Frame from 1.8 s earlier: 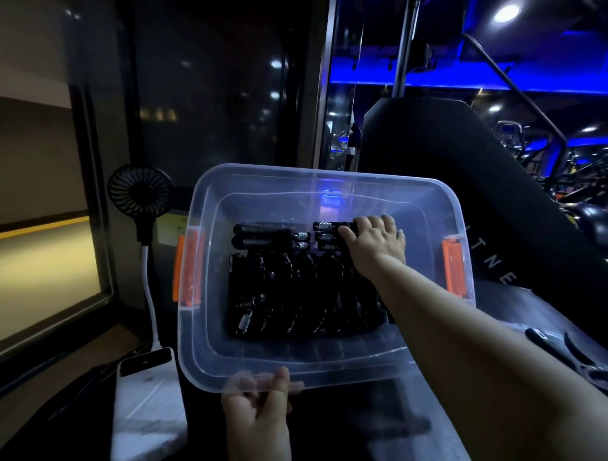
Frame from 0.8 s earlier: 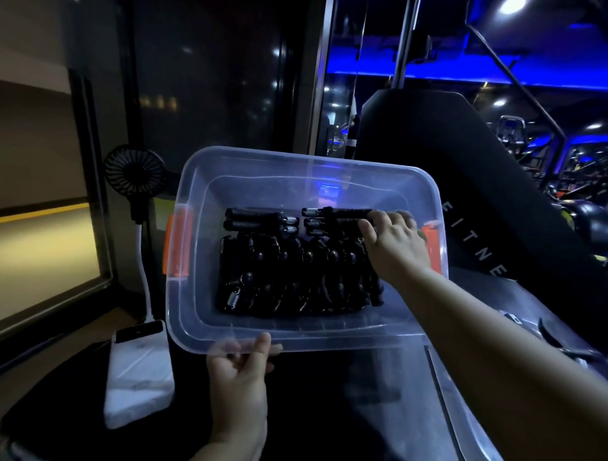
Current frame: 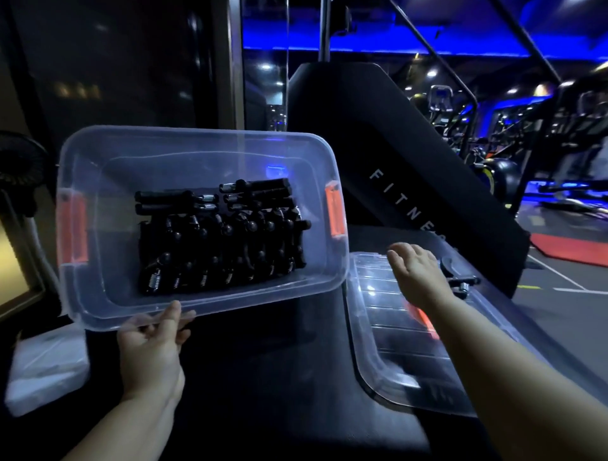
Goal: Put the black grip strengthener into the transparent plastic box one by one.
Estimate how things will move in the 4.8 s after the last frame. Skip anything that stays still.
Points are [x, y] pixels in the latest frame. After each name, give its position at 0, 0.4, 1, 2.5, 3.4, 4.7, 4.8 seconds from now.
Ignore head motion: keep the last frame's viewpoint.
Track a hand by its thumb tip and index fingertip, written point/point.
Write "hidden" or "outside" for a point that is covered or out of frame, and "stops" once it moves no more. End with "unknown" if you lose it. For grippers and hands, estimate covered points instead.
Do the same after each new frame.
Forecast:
black grip strengthener: [458, 279] [458, 279] [418, 277] [381, 322] [379, 324] [300, 292] [296, 278]
right hand: [394, 249]/[392, 251] [414, 284]/[433, 280] [392, 291]/[404, 290] [398, 364]/[377, 300] [365, 292]/[362, 288] [304, 269]/[315, 250] [295, 256]/[311, 240]

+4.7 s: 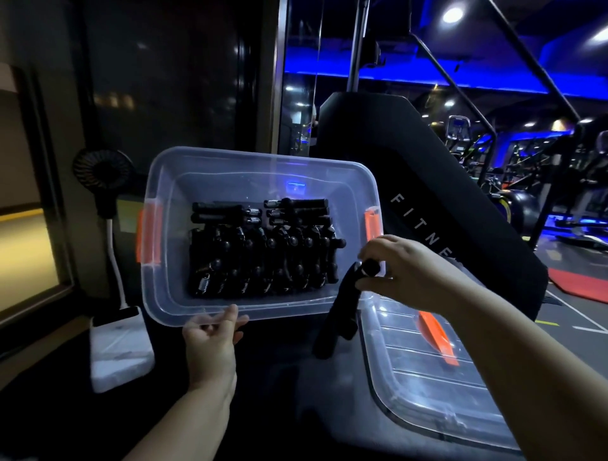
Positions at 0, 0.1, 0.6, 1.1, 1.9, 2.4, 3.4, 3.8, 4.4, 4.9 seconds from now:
black grip strengthener: [344, 304] [340, 291] [315, 283] [297, 288] [230, 196] [222, 198] [220, 199] [231, 200] stops
left hand: [230, 305]/[212, 313] [230, 305]/[212, 312] [230, 306]/[214, 312] [229, 307]/[215, 314] [229, 307]/[221, 313] [233, 314]/[225, 316] [232, 309]/[222, 311] [228, 307]/[215, 311] stops
right hand: [355, 283]/[364, 267] [346, 271]/[360, 258] [325, 263]/[348, 259] [306, 295]/[307, 284] [245, 199]/[248, 188] [235, 200]/[245, 194] [236, 197]/[254, 189] [273, 220]/[291, 212] [348, 257]/[356, 239] [370, 250]/[374, 260]

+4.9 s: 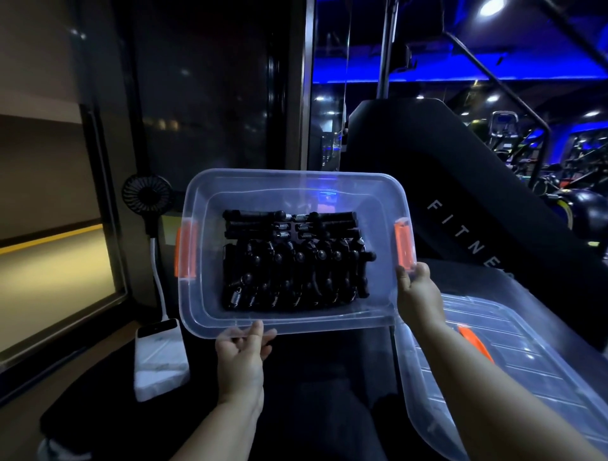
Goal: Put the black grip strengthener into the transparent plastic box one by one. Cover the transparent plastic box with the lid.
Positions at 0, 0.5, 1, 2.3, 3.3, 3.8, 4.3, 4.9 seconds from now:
transparent plastic box: [296, 253] [297, 253] [306, 248] [330, 247] [326, 243] [324, 250] [318, 257] [326, 244]
left hand: [255, 321]/[245, 326] [254, 319]/[246, 323] [259, 302]/[253, 309] [237, 241]/[217, 235] [236, 223]/[225, 232] [239, 212]/[235, 225] stops
right hand: [401, 265]/[406, 275] [402, 267]/[405, 276] [413, 262]/[416, 270] [443, 248]/[441, 264] [427, 219]/[436, 239] [418, 210]/[421, 233] [407, 222]/[412, 236] [404, 204]/[410, 229]

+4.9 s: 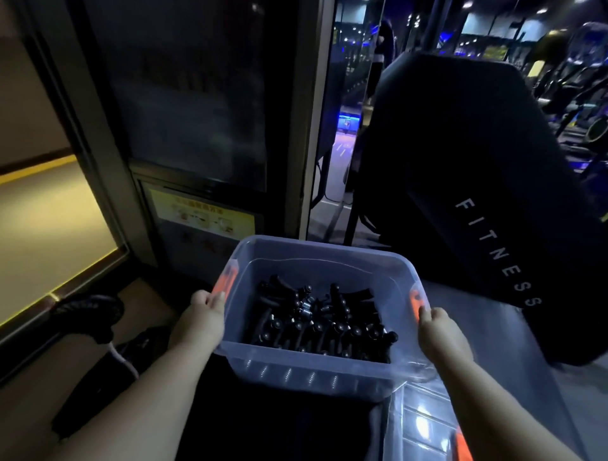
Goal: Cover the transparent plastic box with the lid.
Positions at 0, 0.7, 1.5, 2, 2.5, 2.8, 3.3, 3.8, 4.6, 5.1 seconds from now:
clear lid with orange handle: [445, 432] [445, 432] outside outside outside [598, 427] [492, 297] [366, 255] [320, 293] [323, 298]
left hand: [218, 292]/[215, 304] [399, 317]/[372, 310] outside/[408, 431] [448, 453]/[400, 419] [526, 405]/[505, 388] [566, 368]/[537, 350] [462, 280]/[436, 274] [333, 268]/[305, 270] [215, 301]/[214, 317] [226, 296]/[213, 305]
right hand: [424, 297]/[425, 321] [489, 348]/[489, 341] outside outside outside outside outside [462, 319]/[499, 319] [411, 299]/[434, 281] [415, 314]/[428, 302]

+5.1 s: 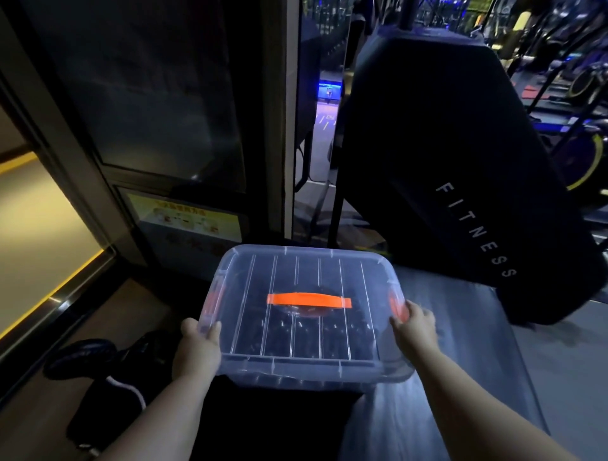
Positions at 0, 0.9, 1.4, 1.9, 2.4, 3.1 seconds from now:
clear lid with orange handle: [309, 302] [310, 301] [310, 302] [308, 302] [309, 302] [338, 305]
left hand: [214, 321]/[202, 329] [222, 297]/[212, 318] [219, 301]/[212, 310] [220, 303]/[194, 294] [220, 302]/[208, 299] [249, 299]/[236, 290]
right hand: [393, 319]/[405, 304] [388, 307]/[405, 297] [392, 309]/[413, 315] [392, 309]/[409, 309] [395, 308]/[401, 315] [424, 318]/[434, 324]

